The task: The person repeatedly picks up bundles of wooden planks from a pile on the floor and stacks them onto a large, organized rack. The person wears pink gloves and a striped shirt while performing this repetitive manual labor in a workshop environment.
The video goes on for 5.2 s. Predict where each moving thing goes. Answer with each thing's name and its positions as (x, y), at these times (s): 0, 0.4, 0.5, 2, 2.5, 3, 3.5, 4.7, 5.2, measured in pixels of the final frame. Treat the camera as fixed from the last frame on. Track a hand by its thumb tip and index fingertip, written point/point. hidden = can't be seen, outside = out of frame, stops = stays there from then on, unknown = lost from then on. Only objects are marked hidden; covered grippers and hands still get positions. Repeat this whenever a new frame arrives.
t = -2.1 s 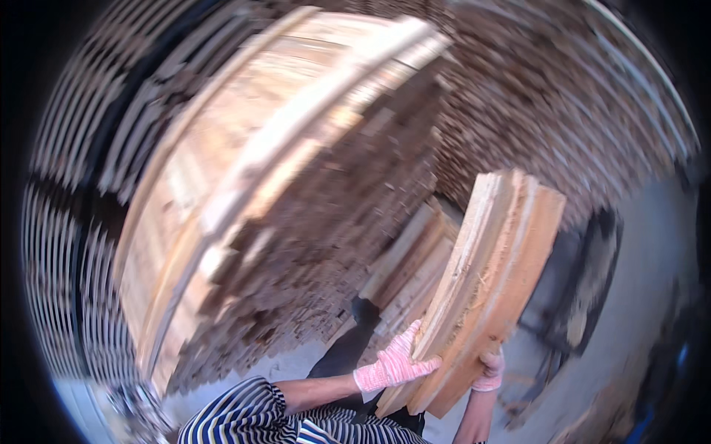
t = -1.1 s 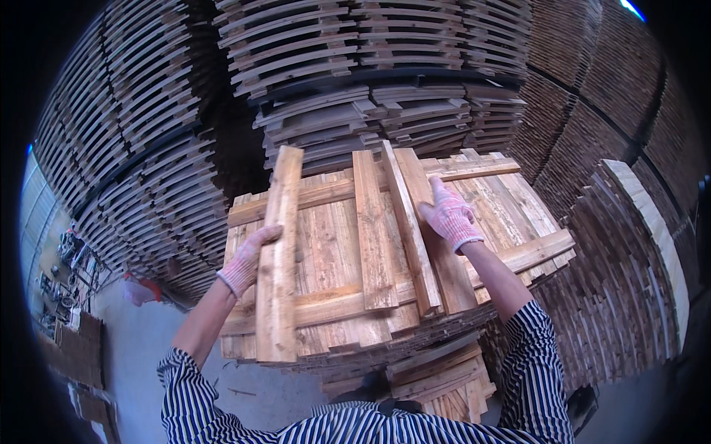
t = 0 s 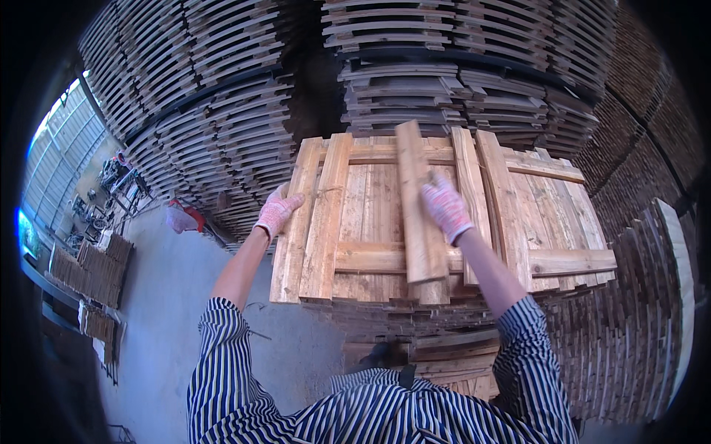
bundle of wooden planks: (480, 205) (480, 205) (490, 202) (427, 203) (408, 217) stops
bundle of wooden planks: hidden hidden hidden hidden hidden hidden (487, 368) (471, 371) (472, 374)
wooden plank: (504, 206) (504, 206) (504, 206) (504, 206) (512, 205) (488, 244) hidden hidden hidden
left hand: (318, 190)/(307, 179) (320, 187)/(315, 177) (322, 185)/(318, 176) (331, 175)/(337, 184) (324, 181)/(330, 189) (312, 177)/(321, 189) (325, 334)/(317, 338) (421, 379)/(413, 378) (429, 378)/(426, 380)
right hand: (437, 180)/(438, 177) (446, 203)/(460, 188) (470, 204)/(483, 187) (430, 193)/(441, 190) (491, 204)/(503, 193) (467, 201)/(473, 190) (487, 400)/(478, 402) (452, 382)/(449, 391) (442, 379)/(447, 387)

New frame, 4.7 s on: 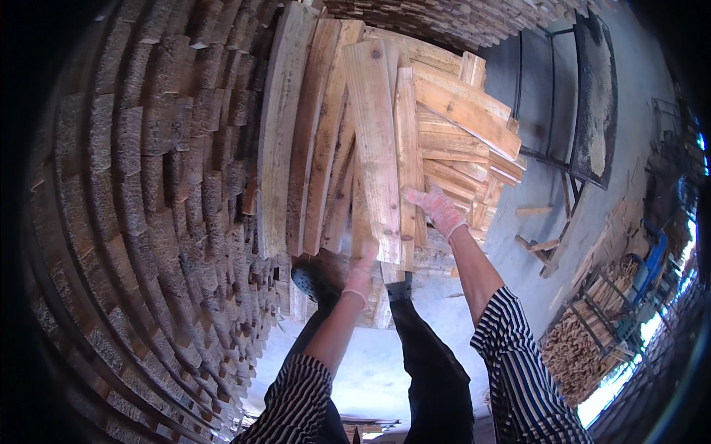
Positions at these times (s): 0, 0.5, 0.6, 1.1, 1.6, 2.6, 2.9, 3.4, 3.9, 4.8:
bundle of wooden planks: (383, 155) (393, 156) (389, 159) (436, 327) (437, 366) hidden hidden hidden hidden hidden
left hand: (376, 246)/(372, 247) (375, 237)/(381, 232) (379, 232)/(386, 226) (371, 345)/(374, 319) (399, 320)/(399, 312) unknown
right hand: (403, 191)/(424, 182) (387, 213)/(413, 186) (387, 212)/(407, 188) (407, 309)/(397, 278) (416, 293)/(400, 284) unknown

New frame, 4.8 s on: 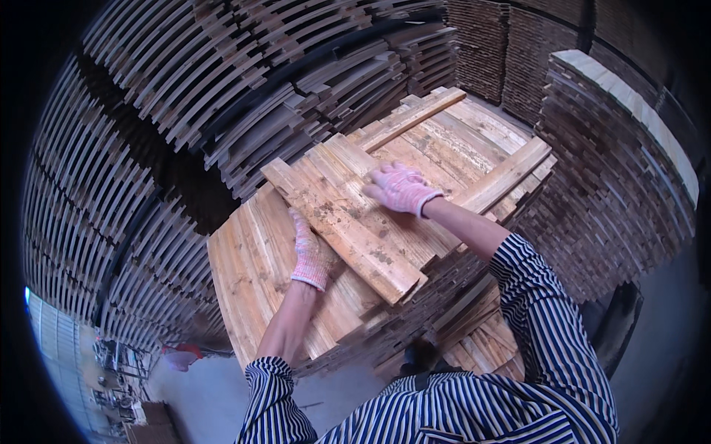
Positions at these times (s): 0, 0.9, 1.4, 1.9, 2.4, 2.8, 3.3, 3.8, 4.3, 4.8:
bundle of wooden planks: (342, 233) (375, 183) (421, 174) (421, 175) (436, 179) (436, 179) (436, 179) (436, 179) hidden hidden
left hand: (302, 205)/(329, 196) (351, 162)/(368, 164) (406, 204)/(387, 172) (402, 203)/(386, 170) (223, 286)/(242, 294) (227, 288)/(238, 293) (222, 282)/(237, 288) (271, 362)/(271, 366) (430, 323)/(423, 328) (444, 321)/(437, 321)
right hand: (367, 197)/(371, 171) (370, 182)/(371, 155) (419, 160)/(419, 150) (414, 158)/(414, 148) (426, 155)/(430, 137) (430, 159)/(434, 140) (459, 234)/(499, 206) (436, 335)/(458, 326) (462, 351)/(474, 353) (466, 325)/(463, 331)

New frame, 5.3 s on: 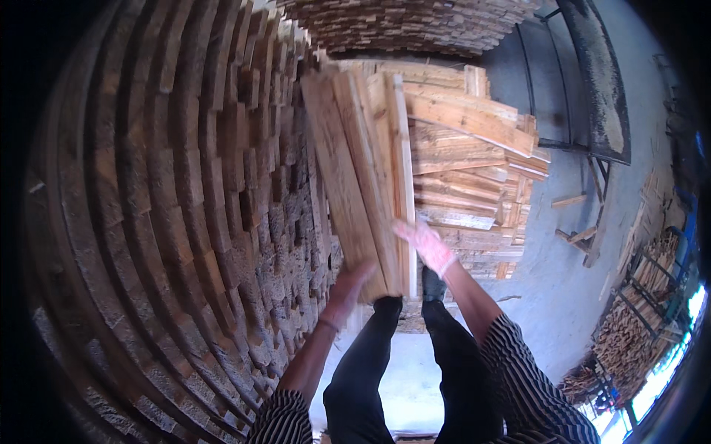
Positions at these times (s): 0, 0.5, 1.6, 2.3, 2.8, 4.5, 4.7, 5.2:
bundle of wooden planks: (364, 183) (391, 214) (544, 399) hidden hidden hidden hidden hidden
left hand: (368, 265)/(363, 256) (390, 267)/(383, 251) outside/(400, 413) unknown
right hand: (407, 215)/(393, 213) (419, 246)/(411, 242) (484, 394)/(466, 367) unknown

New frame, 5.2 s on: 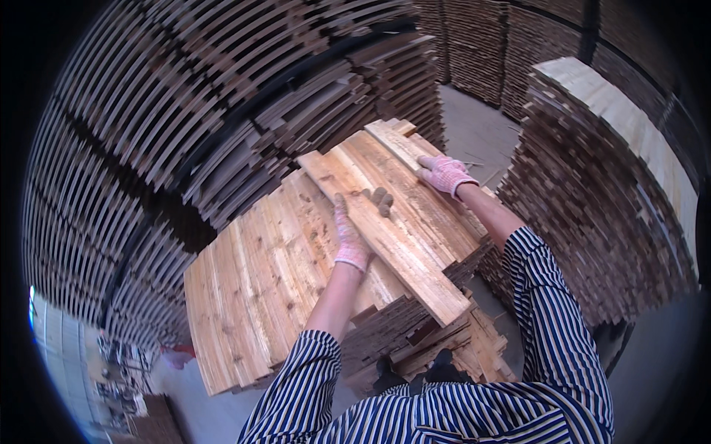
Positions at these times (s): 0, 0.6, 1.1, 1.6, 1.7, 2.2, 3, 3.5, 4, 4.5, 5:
bundle of wooden planks: (383, 235) (276, 228) (223, 243) (232, 244) stops
bundle of wooden planks: hidden hidden hidden hidden hidden (438, 346) (430, 350) (431, 372) (477, 362) (387, 270) (370, 271)
wooden plank: (428, 172) (402, 190) hidden hidden hidden hidden hidden hidden hidden hidden hidden
left hand: (336, 193)/(368, 191) (283, 209)/(308, 199) (338, 372)/(369, 359) (373, 382)/(374, 371) (374, 387)/(374, 378) (390, 370)/(383, 364) (412, 361)/(409, 359) (430, 368)/(425, 372) (438, 398)/(437, 371) (380, 322)/(389, 272) (348, 257)/(328, 240)
right hand: (420, 176)/(422, 164) (332, 244)/(323, 210) (243, 246)/(230, 237) (302, 230)/(302, 191) (390, 240)/(407, 209) (434, 375)/(443, 378) (420, 360)/(417, 362) (432, 372)/(425, 373) (448, 382)/(470, 378) (399, 369)/(441, 297) (429, 185)/(433, 158)

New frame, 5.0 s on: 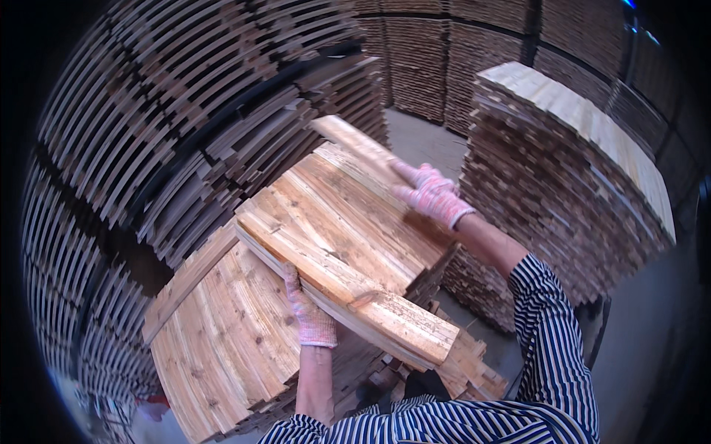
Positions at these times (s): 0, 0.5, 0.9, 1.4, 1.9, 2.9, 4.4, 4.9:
bundle of wooden planks: (344, 289) (338, 271) (290, 285) (272, 317) (272, 317) (331, 310) (237, 360) hidden
wooden plank: hidden hidden (289, 269) (297, 212) (305, 190) (246, 243) (246, 243) hidden
wooden plank: hidden hidden hidden (274, 307) (274, 307) (328, 217) (350, 272) hidden
left hand: (319, 277)/(296, 262) (297, 265)/(309, 249) (272, 286)/(319, 266) (201, 288)/(187, 272) (193, 287)/(182, 263) (354, 317)/(330, 281) (375, 403)/(377, 394) (364, 369)/(367, 375)
right hand: (397, 194)/(398, 168) (347, 220)/(340, 199) (314, 295)/(274, 263) (320, 214)/(287, 199) (325, 183)/(299, 170) (360, 219)/(322, 184) (442, 306)/(466, 286) (418, 372)/(431, 368)

